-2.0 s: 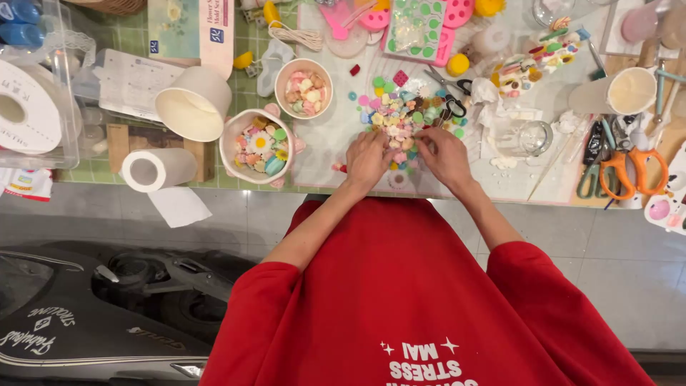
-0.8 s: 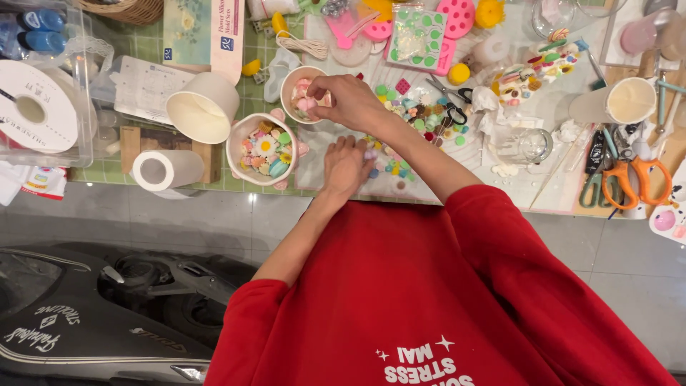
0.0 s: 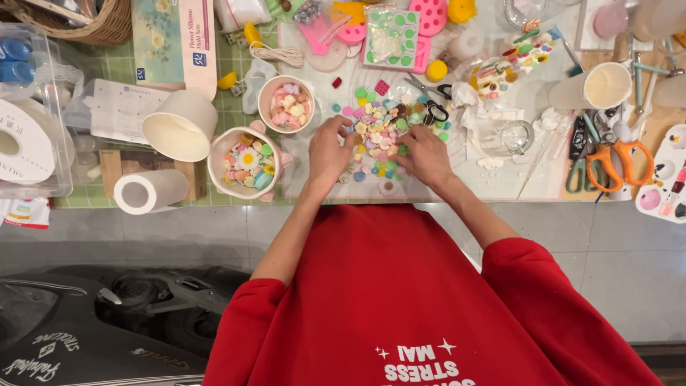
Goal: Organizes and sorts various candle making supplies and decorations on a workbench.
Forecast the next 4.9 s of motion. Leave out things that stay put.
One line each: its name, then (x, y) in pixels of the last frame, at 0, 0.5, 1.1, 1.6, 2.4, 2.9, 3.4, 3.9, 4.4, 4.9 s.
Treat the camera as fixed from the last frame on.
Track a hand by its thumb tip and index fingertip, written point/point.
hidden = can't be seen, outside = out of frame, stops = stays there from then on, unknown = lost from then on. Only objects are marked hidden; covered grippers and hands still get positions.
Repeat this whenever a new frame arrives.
left hand: (355, 136)/(351, 128) (338, 153)/(333, 143) (337, 160)/(336, 152) (335, 166)/(334, 160) (338, 167)/(339, 161) (347, 163)/(347, 157) (360, 149)/(360, 144) (329, 147)/(334, 144) stops
right hand: (394, 159)/(400, 145) (355, 114)/(366, 93) (445, 66)/(454, 66) (452, 63)/(457, 64) (347, 86)/(349, 88) (411, 127)/(418, 114) (410, 125)/(411, 109) (293, 110)/(298, 86) (414, 128)/(428, 132) (431, 137)/(437, 125)

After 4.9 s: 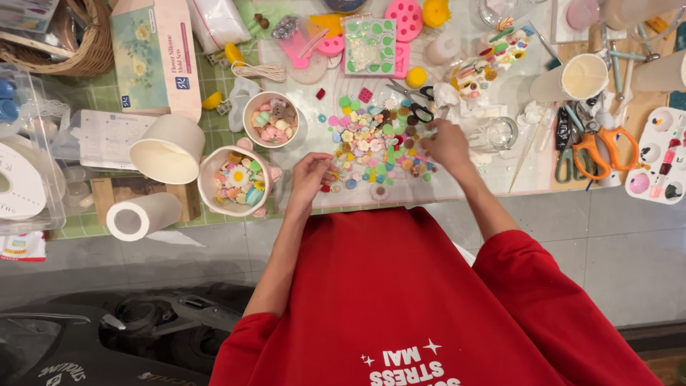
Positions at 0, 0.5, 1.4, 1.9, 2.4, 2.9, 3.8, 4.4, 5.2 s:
thin white candle wicks: hidden (425, 119) (333, 85) (228, 122) (250, 96) (241, 84) hidden hidden hidden
left hand: (327, 161)/(331, 159) (344, 115)/(341, 101) (318, 101)/(322, 96) (216, 109)/(224, 102) (233, 110)/(236, 94) (243, 109)/(236, 99) (11, 43)/(8, 30) (59, 61)/(36, 41) (369, 159)/(341, 106)
right hand: (422, 142)/(427, 129) (414, 120)/(409, 112) (329, 78)/(318, 67) (265, 115)/(244, 71) (275, 94)/(270, 102) (249, 75)/(249, 76) (302, 67)/(288, 61) (436, 125)/(410, 125) (429, 149)/(414, 152)

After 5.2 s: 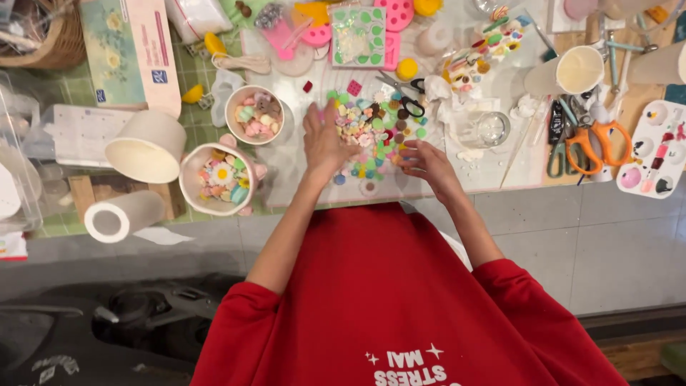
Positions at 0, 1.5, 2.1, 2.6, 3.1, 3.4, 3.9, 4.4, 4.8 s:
handful of yellow and pink wax flowers: hidden (242, 168) (208, 182) (208, 182) (208, 182) (208, 182) hidden hidden hidden
peach wax piece: hidden hidden hidden hidden hidden (381, 137) (309, 112) hidden hidden
left hand: (360, 152)/(331, 98) (214, 160)/(240, 143) (172, 175)/(192, 158) (318, 168)/(316, 155) (341, 129)/(338, 122) (337, 131)/(332, 116) (357, 149)/(346, 125) (318, 137)/(320, 130) (307, 148)/(323, 139)
right hand: (420, 142)/(406, 145) (368, 153)/(364, 140) (374, 142)/(375, 144) (346, 150)/(364, 140) (357, 155)/(367, 151) (386, 139)/(375, 136) (320, 89)/(300, 93) (328, 84)/(311, 86) (395, 159)/(386, 157)

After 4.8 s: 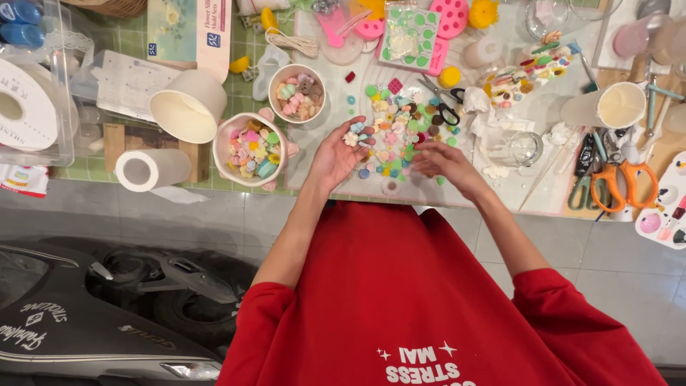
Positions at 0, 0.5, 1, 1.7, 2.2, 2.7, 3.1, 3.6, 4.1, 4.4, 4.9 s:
handful of white and blue wax flowers: (356, 135) (248, 130) (254, 142) hidden hidden hidden hidden hidden hidden hidden hidden
small handful of pastel wax flowers: hidden hidden hidden (399, 155) (399, 153) (341, 134) (256, 136) (259, 151) hidden hidden hidden
large handful of colorful wax flowers: hidden hidden hidden hidden hidden hidden hidden (407, 125) (413, 128) (410, 129) (374, 125)
left hand: (345, 125)/(362, 120) (247, 127)/(251, 117) (348, 172)/(333, 143) (393, 157)/(377, 129) (401, 142)/(397, 135) (349, 134)/(351, 123) (265, 140)/(259, 122) (387, 115)/(385, 87) (405, 141)/(411, 106) (401, 139)/(412, 115) (371, 139)/(377, 112)
right hand: (428, 153)/(418, 150) (438, 157)/(429, 155) (463, 178)/(462, 169) (436, 166)/(432, 157) (422, 153)/(414, 147) (363, 136)/(353, 128) (298, 146)/(289, 125) (453, 149)/(460, 137) (426, 139)/(423, 127) (435, 127)/(422, 121) (404, 113)/(382, 109)

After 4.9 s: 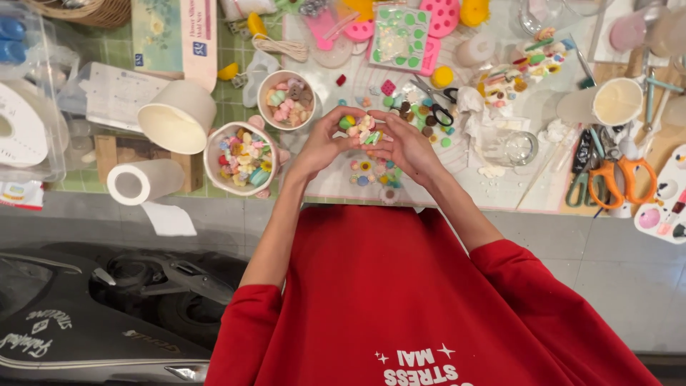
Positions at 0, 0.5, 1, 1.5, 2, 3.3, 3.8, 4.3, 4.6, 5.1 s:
small black-handled scissors: (438, 103) (438, 103) (438, 103) (438, 103) (438, 103) (438, 103) (448, 104) (455, 105) (448, 106) (448, 106)
large handful of colorful wax flowers: (361, 130) (246, 152) (247, 148) (238, 162) (238, 162) hidden hidden hidden hidden hidden
handful of green and brown wax pieces: hidden hidden hidden hidden hidden hidden hidden hidden (401, 124) (380, 110)
left hand: (359, 145)/(363, 117) (247, 169)/(239, 141) (229, 141)/(227, 128) (298, 130)/(299, 116) (318, 157)/(319, 151) (404, 136)/(409, 99) (427, 144)/(427, 104) (427, 155)/(439, 131) (407, 150)/(419, 136) (377, 106)/(378, 97)
right hand: (390, 117)/(369, 114) (273, 140)/(255, 133) (351, 140)/(345, 134) (324, 169)/(320, 144) (332, 170)/(329, 158) (447, 135)/(458, 113) (450, 122)/(455, 109) (456, 120)/(468, 116) (453, 132)/(462, 130) (424, 125)/(433, 120)

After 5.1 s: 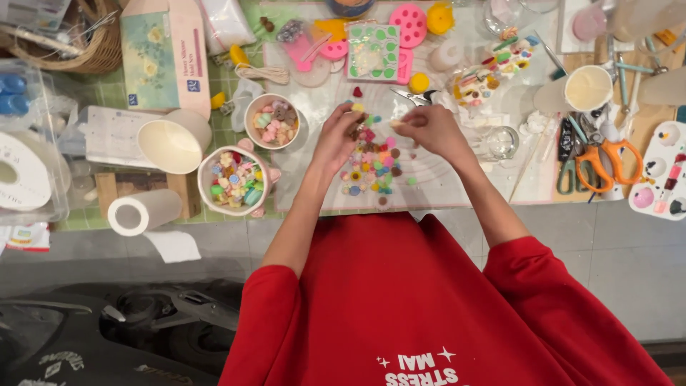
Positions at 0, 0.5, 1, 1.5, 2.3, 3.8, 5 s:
handful of green and brown wax pieces: (358, 118) (212, 164) (231, 181) (231, 181) (231, 181) hidden hidden
cream wax piece: (397, 124) (277, 122) hidden hidden hidden hidden hidden
handful of colorful round wax pieces: hidden hidden hidden (365, 158) (376, 161) (373, 152) (237, 187)
left hand: (354, 115)/(355, 106) (216, 163)/(211, 160) (185, 195)/(186, 185) (334, 189)/(332, 168) (388, 216)/(399, 159) (367, 156)/(366, 143) (361, 125)/(360, 101)
right hand: (401, 128)/(410, 122) (295, 130)/(299, 112) (424, 150)/(428, 141) (420, 159)/(429, 136) (422, 183)/(420, 173) (378, 155)/(372, 145) (428, 167)/(438, 149)

